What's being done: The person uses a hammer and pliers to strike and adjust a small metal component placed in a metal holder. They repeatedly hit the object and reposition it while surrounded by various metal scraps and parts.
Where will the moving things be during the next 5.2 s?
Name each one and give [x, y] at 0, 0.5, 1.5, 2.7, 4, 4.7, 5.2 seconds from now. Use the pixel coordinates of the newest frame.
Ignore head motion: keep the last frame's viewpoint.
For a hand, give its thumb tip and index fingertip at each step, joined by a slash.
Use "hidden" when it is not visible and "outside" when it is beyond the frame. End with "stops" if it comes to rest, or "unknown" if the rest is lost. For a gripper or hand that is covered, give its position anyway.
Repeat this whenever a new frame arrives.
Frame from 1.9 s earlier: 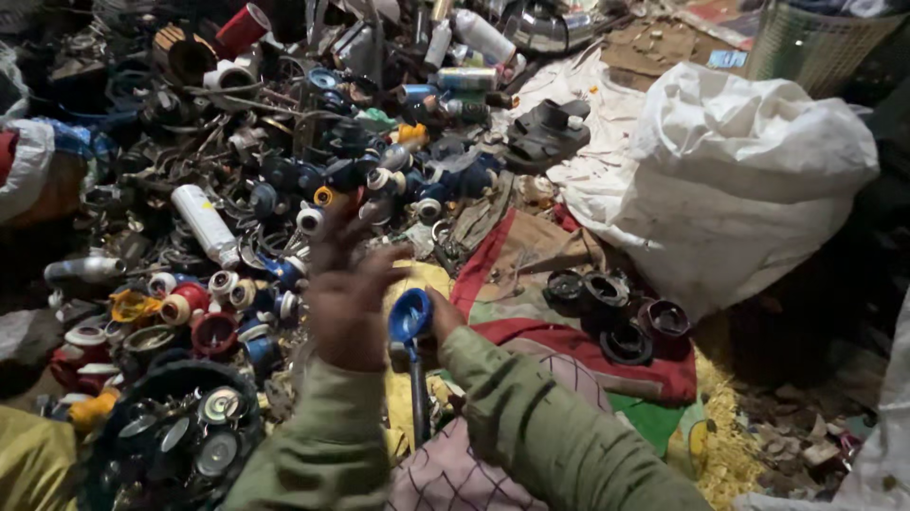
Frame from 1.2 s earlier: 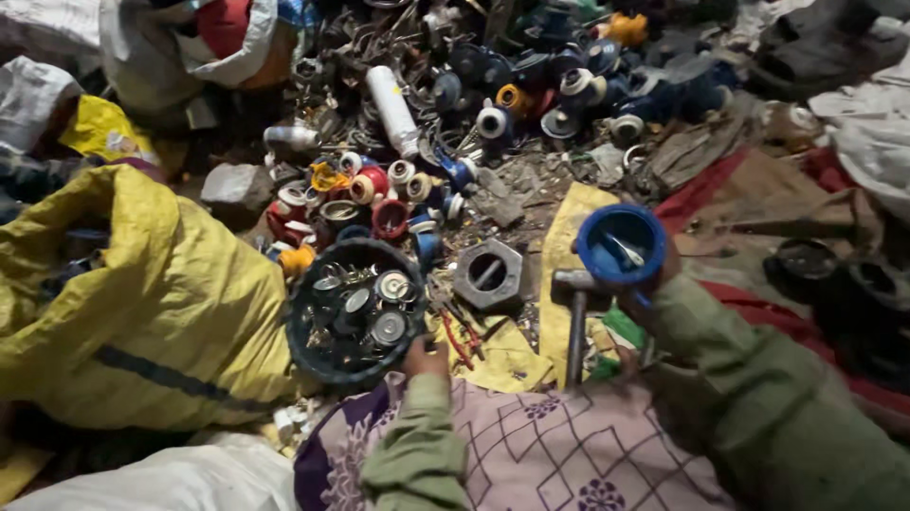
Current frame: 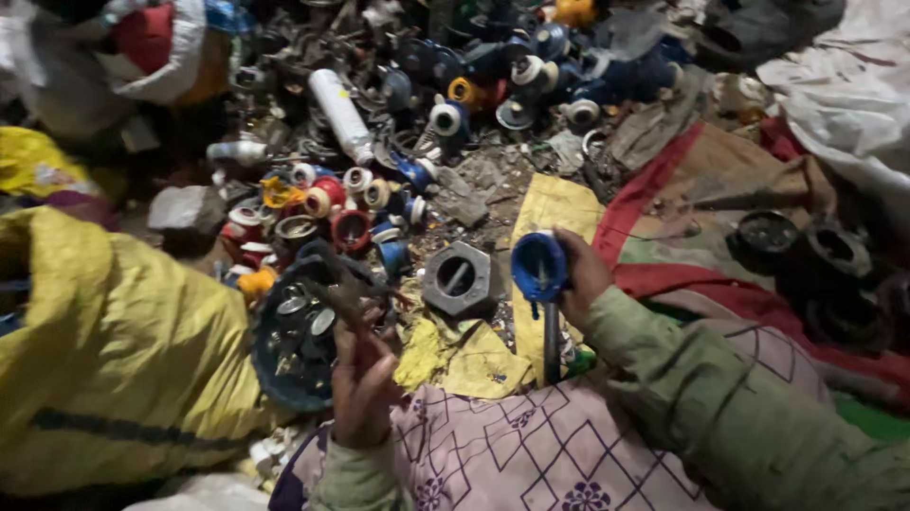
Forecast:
blue plastic cap with white top: [539, 265] [542, 274] [485, 296] [454, 320] [456, 311] [464, 304] [464, 304]
red-handled pliers: [355, 315] [420, 354] [467, 359] [450, 368] [448, 351] [446, 333] [449, 328]
steel-headed hammer: [552, 338] [552, 338] [552, 338] [551, 297] [546, 301] [450, 291] [412, 308]
left hand: [393, 361]/[376, 315] [437, 408]/[431, 372] [484, 394]/[460, 370] [466, 389]/[452, 373] [452, 374]/[446, 367] [441, 357]/[431, 356] [443, 348]/[430, 348]
right hand: [559, 228]/[537, 235] [570, 217]/[534, 239] [567, 217]/[511, 233] [536, 344]/[558, 323] [540, 278]/[535, 285] [488, 332]/[496, 298] [469, 333]/[489, 332]

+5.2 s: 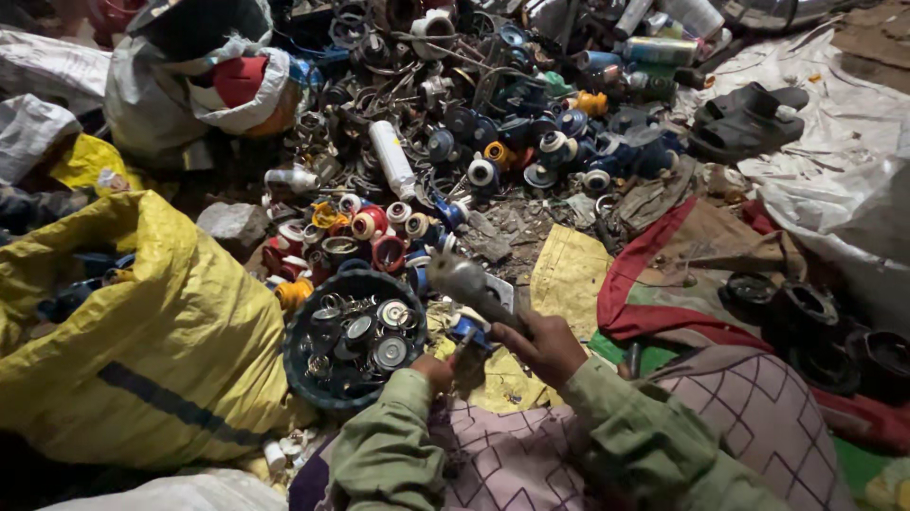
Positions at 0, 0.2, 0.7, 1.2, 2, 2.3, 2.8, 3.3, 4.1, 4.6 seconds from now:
blue plastic cap with white top: [471, 332] [471, 336] [459, 322] [455, 321] [451, 314] [455, 322] [444, 334] [459, 336] [481, 340] [472, 342]
red-handled pliers: [456, 352] [457, 357] [449, 350] [438, 353] [439, 345] [441, 350] [421, 362] [432, 365] [454, 376] [456, 372]
steel-headed hammer: [473, 290] [478, 279] [487, 268] [475, 294] [489, 296] [512, 242] [459, 299] [507, 251] [520, 253] [486, 268]
left hand: [448, 370]/[435, 371] [450, 369]/[437, 371] [443, 373]/[432, 373] [441, 359]/[426, 369] [434, 363]/[421, 363] [434, 367]/[424, 365] [417, 371]/[402, 367] [414, 385]/[425, 369] [450, 408]/[456, 395] [455, 402]/[450, 400]
right hand: [500, 331]/[512, 335] [502, 325]/[501, 313] [511, 317]/[520, 322] [486, 327]/[494, 342] [497, 326]/[512, 347] [520, 297]/[516, 302] [470, 332]/[484, 343] [518, 302]/[520, 310] [528, 302]/[527, 327] [521, 305]/[525, 296]

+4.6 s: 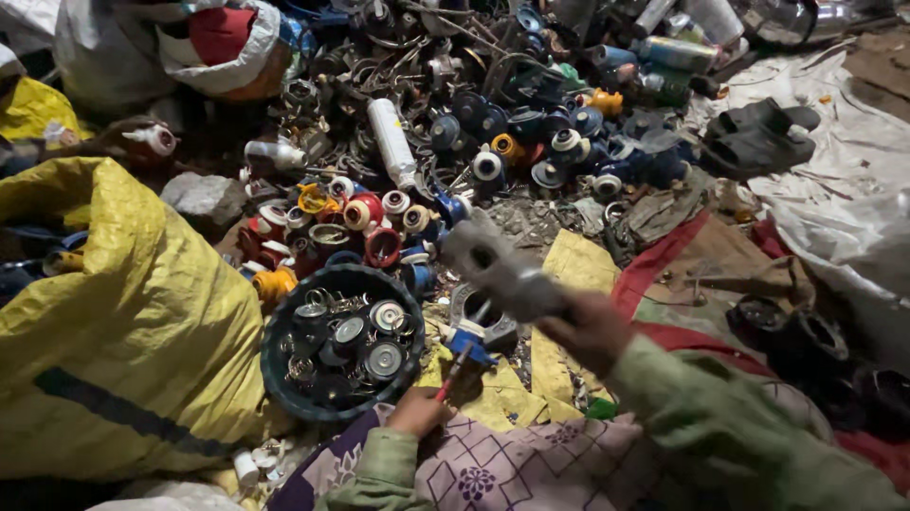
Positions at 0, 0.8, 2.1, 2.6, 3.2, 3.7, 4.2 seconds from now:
steel-headed hammer: [503, 278] [481, 302] [510, 250] [449, 327] [458, 295] [521, 223] [450, 334]
left hand: [449, 411]/[443, 408] [448, 413]/[444, 404] [444, 413]/[440, 394] [438, 405]/[434, 395] [440, 415]/[440, 396] [439, 411]/[439, 393] [443, 394]/[441, 388]
right hand: [540, 321]/[542, 309] [513, 346]/[517, 335] [540, 303]/[545, 332] [481, 363]/[508, 373] [477, 329]/[487, 312] [549, 288]/[547, 323] [484, 360]/[510, 375]

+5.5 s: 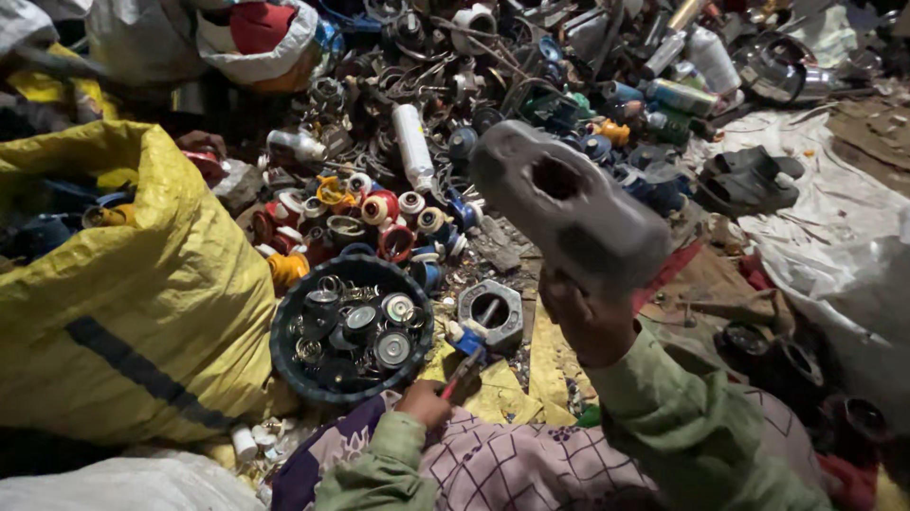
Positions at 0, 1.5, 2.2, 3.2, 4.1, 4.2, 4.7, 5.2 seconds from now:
blue plastic cap with white top: [468, 339] [486, 345] [498, 321] [500, 319] [496, 306] [499, 306] [561, 326] [553, 324]
red-handled pliers: [456, 378] [465, 391] [479, 373] [484, 369] [483, 361] [486, 364] [527, 387] [527, 381]
steel-headed hammer: [572, 210] [551, 281] [588, 378] stops
left hand: [450, 411]/[447, 389] [465, 422]/[458, 396] [475, 390]/[462, 371] [475, 381]/[475, 357] [485, 394]/[478, 357] [486, 392]/[480, 355] [518, 422]/[517, 373] [514, 417]/[517, 368]
right hand: [554, 290]/[544, 287] [568, 327]/[572, 361] [614, 328]/[619, 313] [615, 334]/[611, 323] [595, 350]/[598, 335] [594, 351]/[596, 336] [573, 301]/[563, 326] [569, 316]/[559, 314]

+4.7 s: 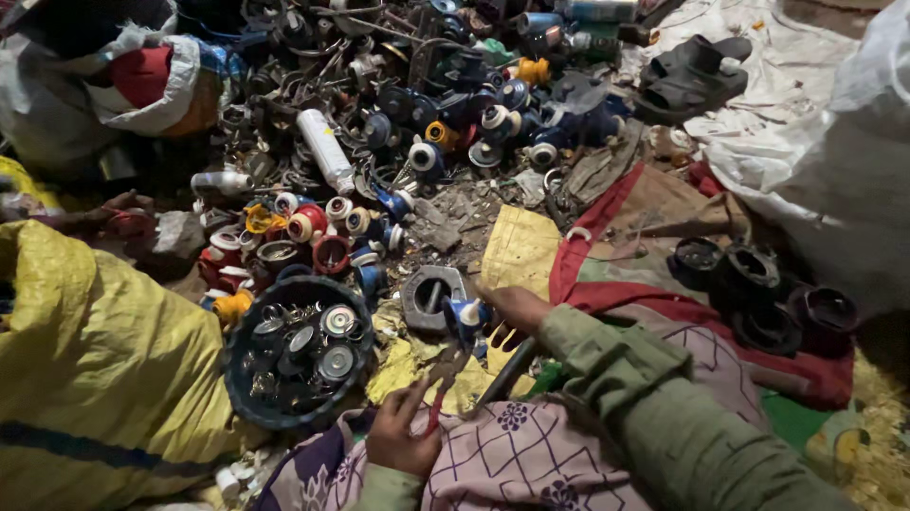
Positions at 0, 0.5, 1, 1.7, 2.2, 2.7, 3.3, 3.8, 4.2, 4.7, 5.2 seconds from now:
blue plastic cap with white top: [466, 317] [463, 315] [455, 310] [376, 289] [441, 311] [475, 322] [461, 330] [449, 359] [394, 307] [390, 302] [414, 315]
red-handled pliers: [441, 389] [440, 382] [433, 380] [386, 361] [423, 376] [445, 388] [433, 400] [429, 413] [390, 381] [389, 370] [406, 373]
left hand: [439, 426]/[425, 378] [433, 422]/[424, 374] [430, 425]/[415, 378] [395, 395]/[376, 361] [436, 420]/[403, 373] [437, 430]/[426, 378] [432, 446]/[425, 396] [424, 432]/[416, 406] [396, 403]/[374, 376] [390, 402]/[372, 374] [407, 417]/[394, 377]
right hand: [481, 285]/[483, 311] [481, 301]/[477, 300] [499, 296]/[503, 274] [500, 299]/[506, 295] [494, 302]/[502, 300] [484, 293]/[492, 324] [499, 317]/[498, 289] [475, 383]/[440, 348] [457, 294]/[463, 253] [473, 294]/[476, 273] [488, 358]/[483, 348]

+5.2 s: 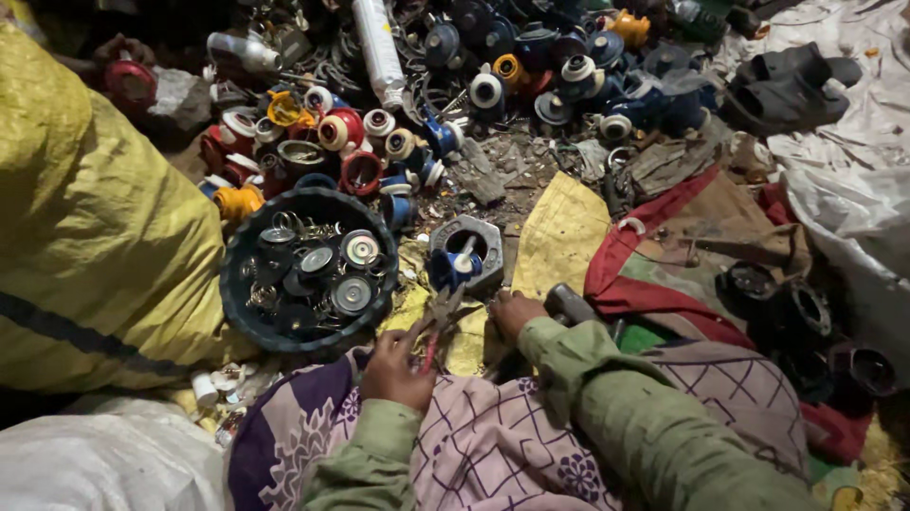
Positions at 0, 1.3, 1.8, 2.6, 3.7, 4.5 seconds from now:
blue plastic cap with white top: [456, 268] [447, 293] [445, 284] [440, 288] [459, 282] [504, 277]
red-handled pliers: [434, 326] [443, 333] [432, 332] [423, 338] [437, 338] [469, 340]
left hand: [426, 371]/[420, 328] [450, 363]/[439, 343] [438, 373]/[422, 347] [429, 377]/[415, 351] [443, 369]/[430, 340] [466, 386]/[454, 339]
right hand: [504, 326]/[500, 315] [325, 160]/[327, 143] [512, 289]/[512, 280] [642, 248]/[637, 236] [609, 225]/[596, 212] [525, 269]/[522, 275]

